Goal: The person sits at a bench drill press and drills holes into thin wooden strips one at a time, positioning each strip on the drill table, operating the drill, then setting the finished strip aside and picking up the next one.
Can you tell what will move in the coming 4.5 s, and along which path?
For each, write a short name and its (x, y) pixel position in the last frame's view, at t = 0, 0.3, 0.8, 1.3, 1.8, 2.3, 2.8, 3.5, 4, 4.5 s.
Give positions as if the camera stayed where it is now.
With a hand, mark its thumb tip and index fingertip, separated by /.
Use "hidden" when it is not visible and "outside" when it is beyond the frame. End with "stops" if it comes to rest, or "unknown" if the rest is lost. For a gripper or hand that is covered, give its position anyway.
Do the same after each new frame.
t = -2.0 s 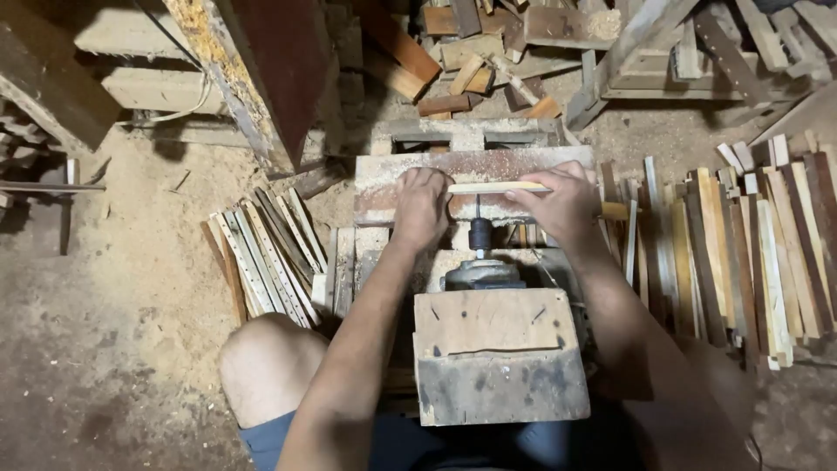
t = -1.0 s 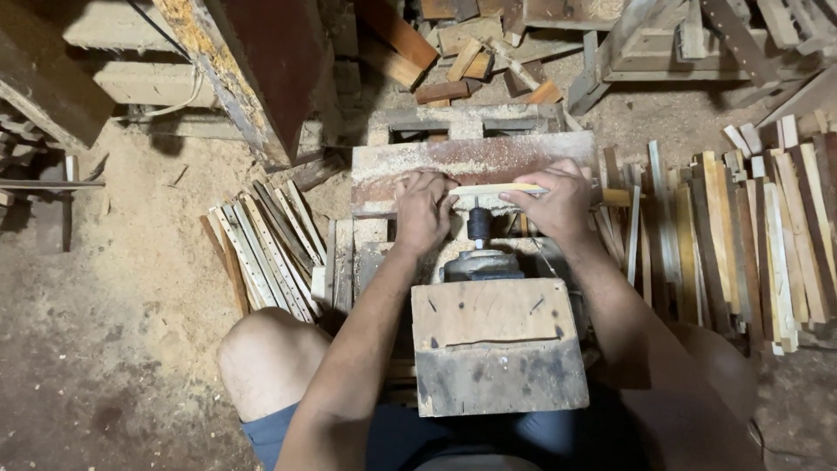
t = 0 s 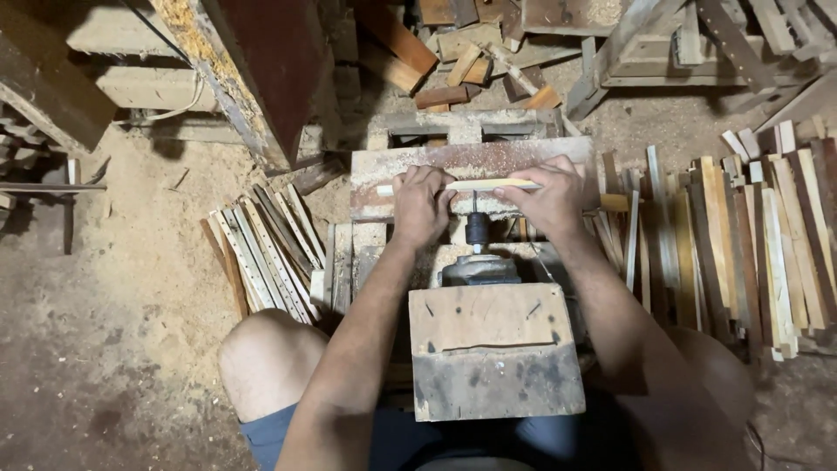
pale cream wooden strip: (475, 186) (476, 187) (466, 180) (458, 185) (456, 192) (448, 184) (443, 187) (434, 184) (426, 185) (425, 193)

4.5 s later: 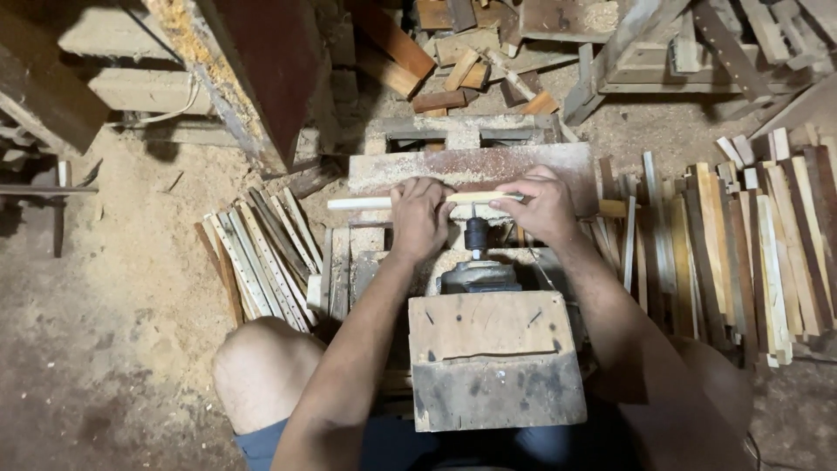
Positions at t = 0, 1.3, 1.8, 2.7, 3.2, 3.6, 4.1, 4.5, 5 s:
pale cream wooden strip: (426, 200) (412, 201) (399, 195) (397, 199) (399, 188) (358, 223) (187, 266) (225, 287) (242, 276)
left hand: (453, 205)/(449, 202) (455, 203)/(451, 200) (447, 199)/(448, 189) (454, 202)/(453, 197) (428, 191)/(426, 176) (353, 245)/(351, 241) (175, 272)/(184, 268) (223, 292)/(225, 286) (235, 284)/(236, 278)
right hand: (499, 204)/(501, 190) (500, 203)/(498, 190) (500, 194)/(496, 182) (496, 200)/(493, 189) (497, 187)/(494, 171) (464, 203)/(455, 183) (205, 320)/(206, 306) (236, 324)/(235, 311) (246, 321)/(242, 314)

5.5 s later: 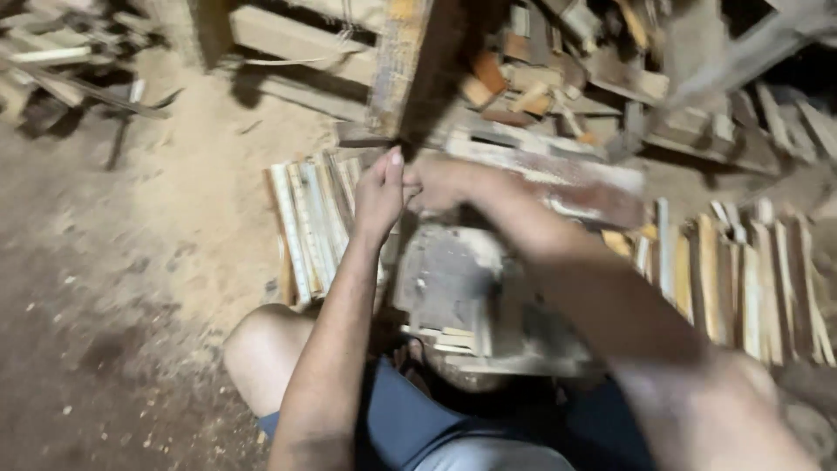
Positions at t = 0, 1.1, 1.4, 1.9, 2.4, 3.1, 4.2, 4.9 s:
light tan wooden strip: (653, 268) (653, 268) (653, 268) (699, 240) (648, 185) (617, 198) (631, 196) (633, 200)
left hand: (396, 160)/(401, 151) (770, 261)/(738, 242) (724, 267)/(694, 254) (730, 239)/(700, 232) (568, 158)/(570, 143) (537, 189)/(541, 167) (551, 184)/(550, 180) (552, 186)/(550, 183)
right hand: (415, 211)/(412, 206) (673, 282)/(673, 283) (672, 286)/(670, 293) (718, 250)/(703, 261) (682, 208)/(690, 192) (634, 208)/(636, 194) (603, 193)/(612, 185) (602, 195)/(611, 190)

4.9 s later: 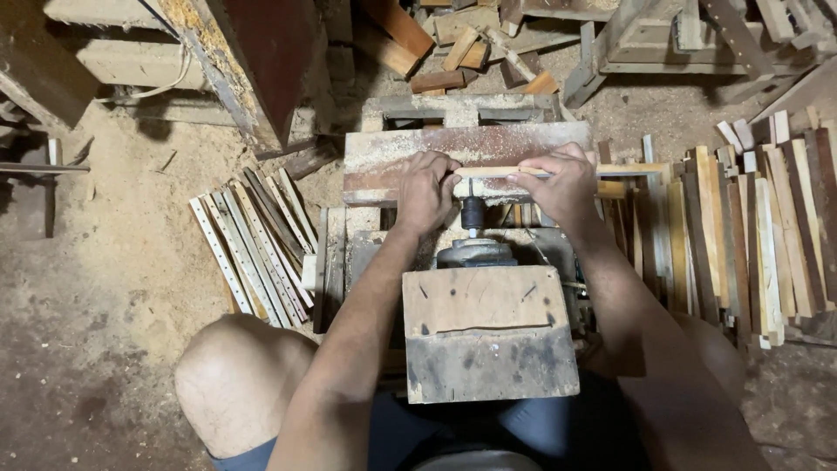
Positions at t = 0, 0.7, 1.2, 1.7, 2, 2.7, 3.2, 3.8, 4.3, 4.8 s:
light tan wooden strip: (560, 170) (560, 165) (549, 164) (547, 167) (547, 167) (527, 158) (528, 162) (526, 163) (515, 155) (515, 159)
left hand: (458, 176)/(456, 172) (455, 169)/(456, 163) (457, 172)/(456, 166) (456, 176)/(452, 172) (457, 176)/(454, 172) (439, 168)/(437, 163) (442, 171)/(438, 168) (439, 170)/(437, 167) (452, 165)/(449, 161) (452, 171)/(449, 168)
right hand: (516, 176)/(524, 168) (514, 169)/(521, 161) (502, 169)/(511, 160) (504, 174)/(511, 162) (504, 175)/(510, 165) (517, 168)/(527, 152) (517, 171)/(528, 159) (515, 173)/(526, 157) (501, 165)/(512, 151) (501, 167)/(510, 155)

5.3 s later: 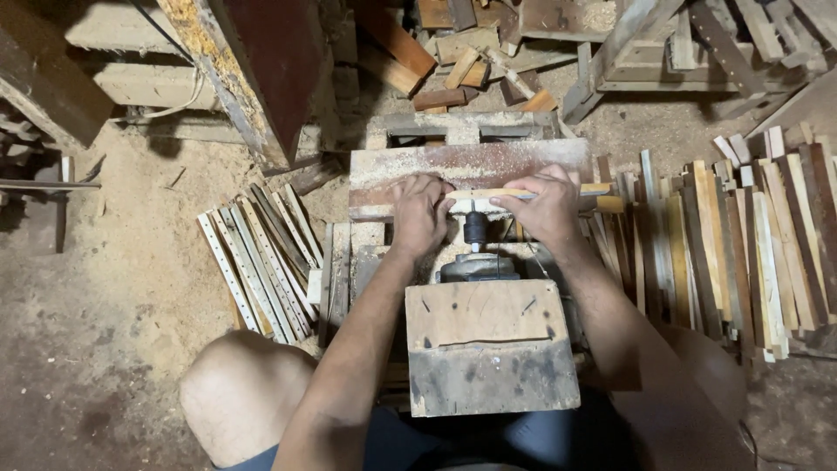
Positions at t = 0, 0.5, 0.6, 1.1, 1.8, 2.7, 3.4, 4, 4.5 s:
light tan wooden strip: (511, 192) (497, 186) (497, 187) (496, 188) (489, 187) (478, 189) (478, 183) (461, 186) (460, 191)

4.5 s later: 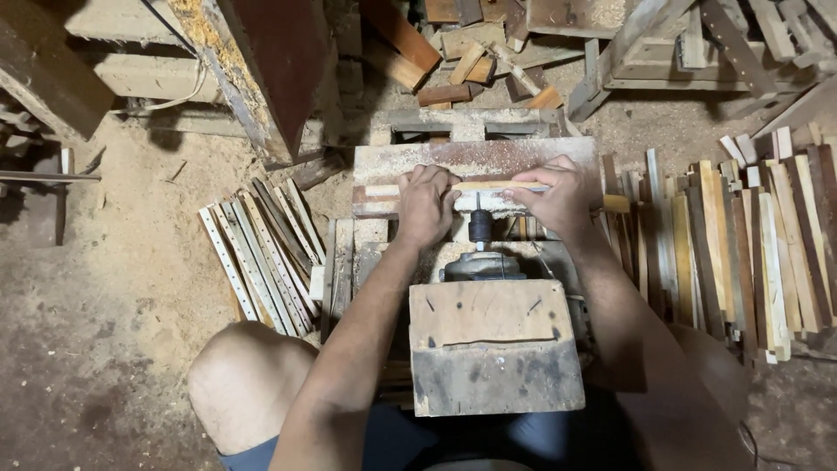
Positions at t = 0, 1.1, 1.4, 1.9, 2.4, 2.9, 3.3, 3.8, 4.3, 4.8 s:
light tan wooden strip: (464, 187) (451, 183) (450, 185) (450, 187) (435, 180) (432, 184) (431, 188) (421, 176) (416, 181) (416, 187)
right hand: (513, 193)/(517, 182) (510, 189)/(514, 176) (510, 189)/(515, 178) (509, 193)/(514, 180) (503, 188)/(505, 172) (503, 188)/(505, 176) (502, 191)/(503, 180) (498, 185)/(501, 170) (497, 187)/(498, 174) (498, 191)/(498, 177)

